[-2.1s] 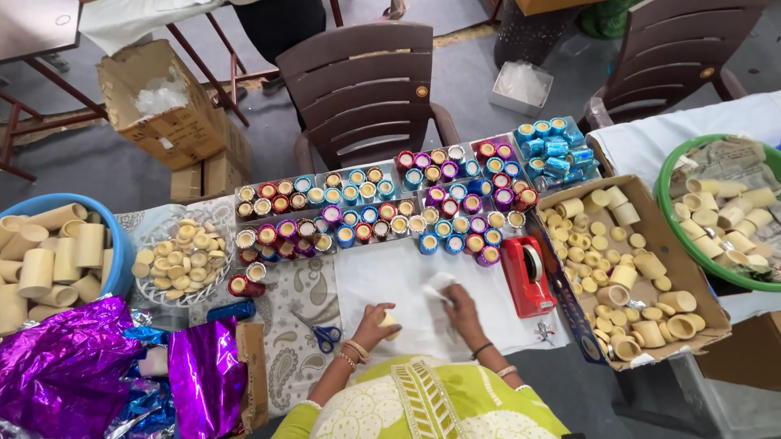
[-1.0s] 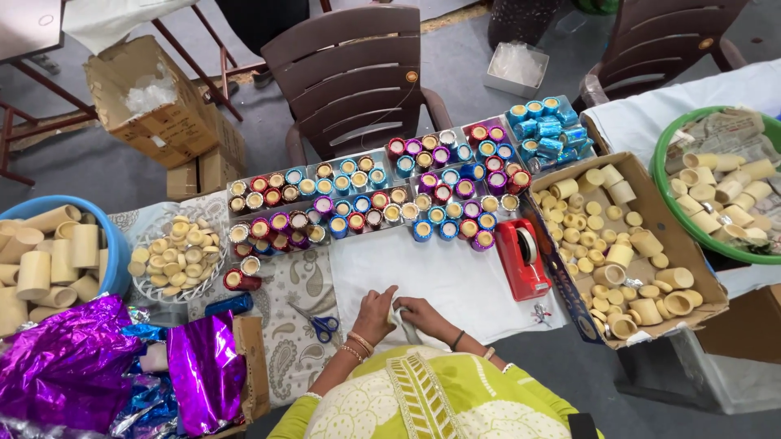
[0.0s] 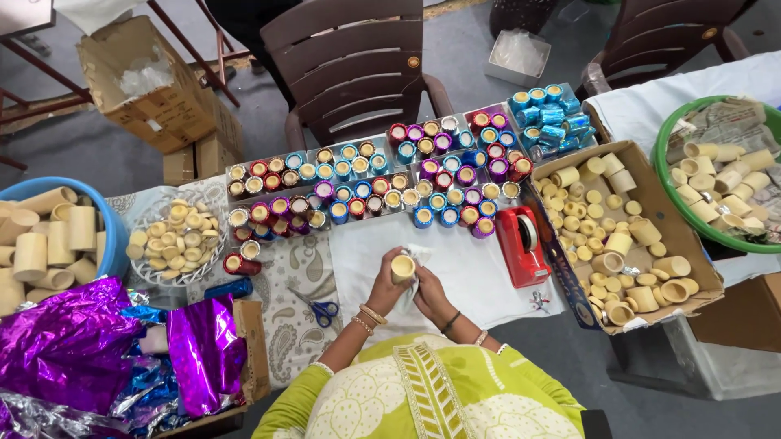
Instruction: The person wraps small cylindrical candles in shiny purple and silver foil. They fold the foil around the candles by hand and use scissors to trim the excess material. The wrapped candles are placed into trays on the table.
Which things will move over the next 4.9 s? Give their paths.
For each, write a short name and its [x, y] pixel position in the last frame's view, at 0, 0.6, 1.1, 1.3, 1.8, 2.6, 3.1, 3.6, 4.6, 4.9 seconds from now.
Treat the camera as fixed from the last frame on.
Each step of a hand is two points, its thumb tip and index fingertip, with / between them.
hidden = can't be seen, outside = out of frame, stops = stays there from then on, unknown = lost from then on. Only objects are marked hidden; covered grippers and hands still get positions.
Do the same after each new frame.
cream cylindrical candle: [403, 268] [375, 277] [356, 275] [356, 275] [356, 275] [356, 275] [356, 275] [356, 275] hidden hidden
small white wiping cloth: [416, 263] [478, 258] [485, 258] stops
silver and blue foil sheet: hidden hidden hidden hidden hidden hidden [140, 361] [88, 371] [369, 249] [367, 258]
large crumpled purple foil sheet: [66, 348] [66, 348] [66, 348] [66, 348] [66, 348] [81, 350] [90, 328] [63, 334] [65, 344] [65, 344]
left hand: [414, 280]/[401, 249] [393, 283]/[385, 262] [374, 301]/[369, 285] [323, 309]/[320, 306] [181, 373]/[158, 370] [168, 367]/[159, 365] [121, 371]/[119, 369] [54, 386]/[59, 386] [333, 279]/[331, 271] [335, 287]/[335, 277]
right hand: [416, 262]/[404, 259] [474, 275]/[481, 262] [459, 297]/[465, 288] [457, 289]/[466, 286] [471, 280]/[470, 275] [469, 274]/[476, 272] [463, 278]/[473, 277] [467, 279]/[476, 278] [400, 243]/[401, 227] [427, 230]/[428, 217]

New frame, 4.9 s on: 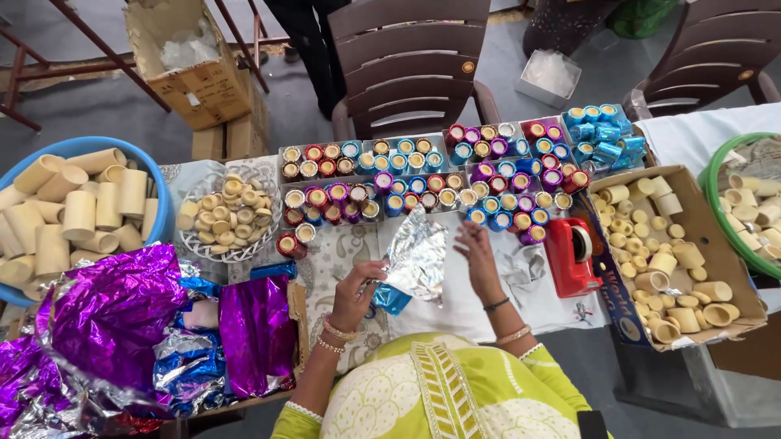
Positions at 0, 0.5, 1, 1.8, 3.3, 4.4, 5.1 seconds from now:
silver and blue foil sheet: [414, 259] [421, 285] [410, 283] [420, 271] [438, 280] [433, 281] [433, 270]
left hand: [378, 284]/[381, 274] [371, 292]/[380, 277] [356, 276]/[361, 269] [373, 261]/[363, 235] [408, 278]/[414, 261] [405, 271]/[400, 271] [385, 263]/[378, 262]
right hand: [466, 236]/[467, 223] [440, 254]/[437, 237] [446, 252]/[445, 236] [454, 260]/[455, 239] [437, 269]/[435, 242] [446, 266]/[445, 266] [466, 258]/[460, 255]

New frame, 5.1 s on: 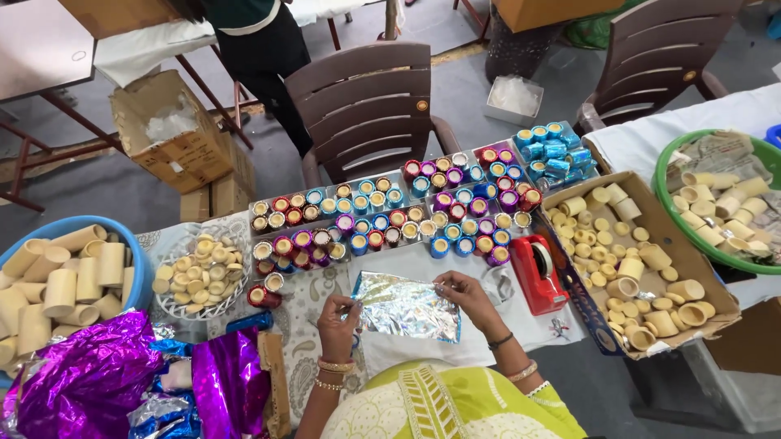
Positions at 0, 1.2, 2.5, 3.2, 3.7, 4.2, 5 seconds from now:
silver and blue foil sheet: [408, 306] [403, 304] [394, 306] [430, 318] [413, 317] [426, 321] [336, 312]
left hand: [360, 305]/[353, 304] [361, 298]/[359, 292] [344, 304]/[335, 291] [414, 312]/[411, 295] [383, 304]/[384, 303] [415, 318]/[414, 298] [319, 300]/[314, 295]
right hand: [440, 290]/[435, 288] [444, 274]/[436, 266] [425, 304]/[417, 273] [424, 327]/[411, 297] [441, 320]/[433, 287] [422, 329]/[406, 302] [495, 326]/[505, 309]

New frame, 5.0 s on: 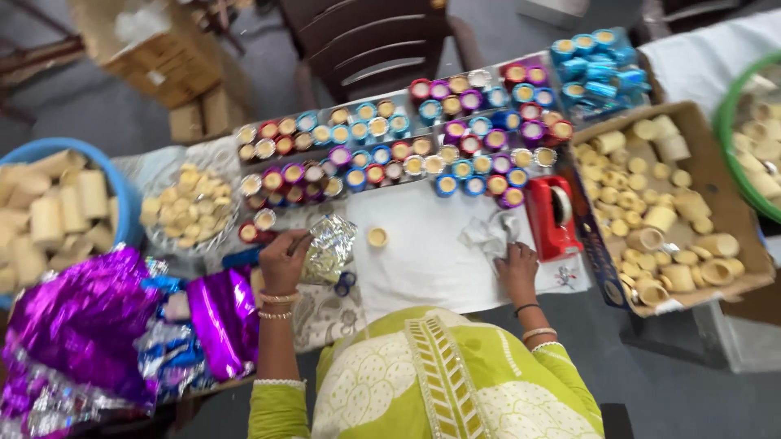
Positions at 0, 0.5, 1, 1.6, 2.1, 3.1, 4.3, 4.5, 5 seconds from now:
blue-handled scissors: [344, 283] [319, 296] [364, 293] [413, 290] [431, 290] [425, 306] [418, 306] [406, 309] [402, 310]
silver and blue foil sheet: [328, 250] [301, 297] [310, 309] [358, 272] [378, 264] [376, 273] [374, 286] [377, 287] [382, 290]
left hand: [310, 238]/[304, 232] [279, 289]/[274, 285] [290, 294]/[287, 291] [343, 252]/[343, 248] [372, 239]/[371, 232] [379, 251]/[379, 243] [388, 264]/[386, 257] [393, 265]/[389, 259] [396, 267]/[393, 262]
right hand: [496, 260]/[509, 244] [354, 286]/[341, 285] [332, 294]/[318, 286] [438, 292]/[426, 279] [437, 298]/[439, 273] [495, 305]/[460, 284] [483, 315]/[456, 288] [483, 313]/[454, 295] [479, 315]/[453, 295]

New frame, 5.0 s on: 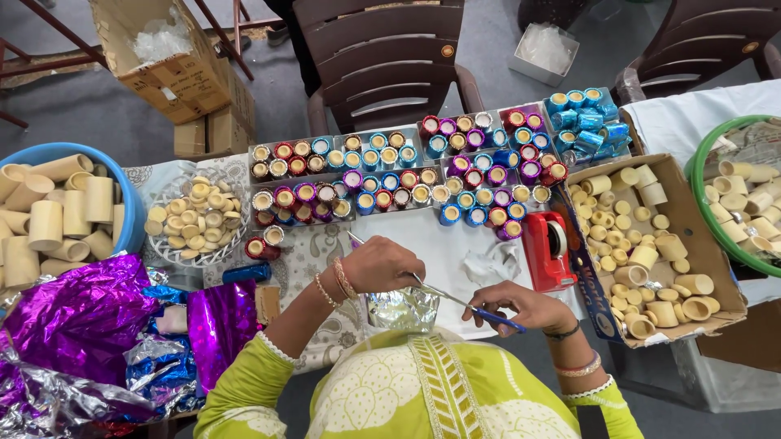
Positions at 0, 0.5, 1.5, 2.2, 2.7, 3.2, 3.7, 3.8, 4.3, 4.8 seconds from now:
silver and blue foil sheet: [402, 307] [403, 306] [410, 308] [415, 310] [431, 284] [427, 298] [432, 299] [433, 299] [434, 298] [440, 287]
left hand: [416, 285]/[413, 280] [420, 286]/[414, 277] [431, 290]/[424, 281] [436, 295]/[432, 283] [424, 291]/[426, 276] [427, 289]/[424, 283] [432, 290]/[426, 283] [432, 289]/[427, 283] [435, 291]/[433, 286] [417, 283]/[417, 270]

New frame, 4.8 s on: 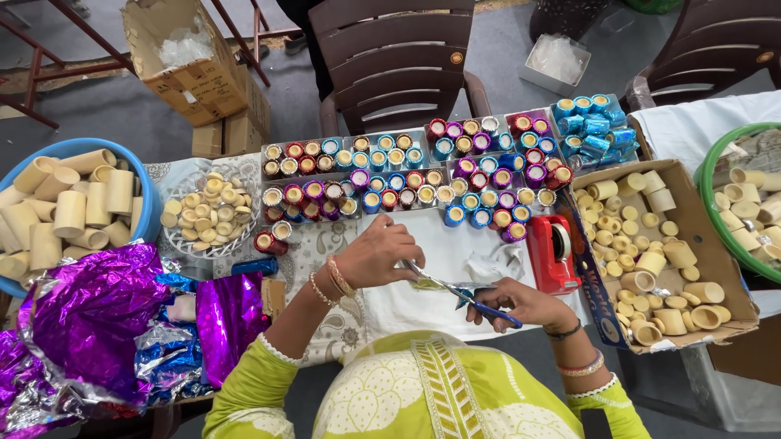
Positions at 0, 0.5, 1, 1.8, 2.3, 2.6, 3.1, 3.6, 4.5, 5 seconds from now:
blue-handled scissors: [469, 300] [468, 303] [464, 301] [461, 296] [461, 296] [462, 296] [461, 296] [461, 296] [478, 278] [525, 294]
silver and blue foil sheet: [439, 287] [441, 286] [442, 289] [444, 276] [427, 293] [447, 272] [446, 278] [446, 275] [431, 297] [413, 282]
left hand: [416, 282]/[416, 269] [419, 280]/[416, 276] [421, 282]/[418, 279] [410, 272]/[432, 239] [413, 277]/[412, 259] [420, 276]/[433, 230] [424, 282]/[430, 252] [429, 284]/[439, 248] [418, 274]/[426, 239] [380, 264]/[381, 254]
right hand: [492, 333]/[473, 319] [486, 335]/[470, 318] [481, 337]/[466, 315] [486, 329]/[466, 317] [487, 328]/[463, 316] [487, 327]/[462, 316] [486, 328]/[462, 318] [485, 328]/[462, 316] [486, 307]/[468, 294] [508, 301]/[524, 289]

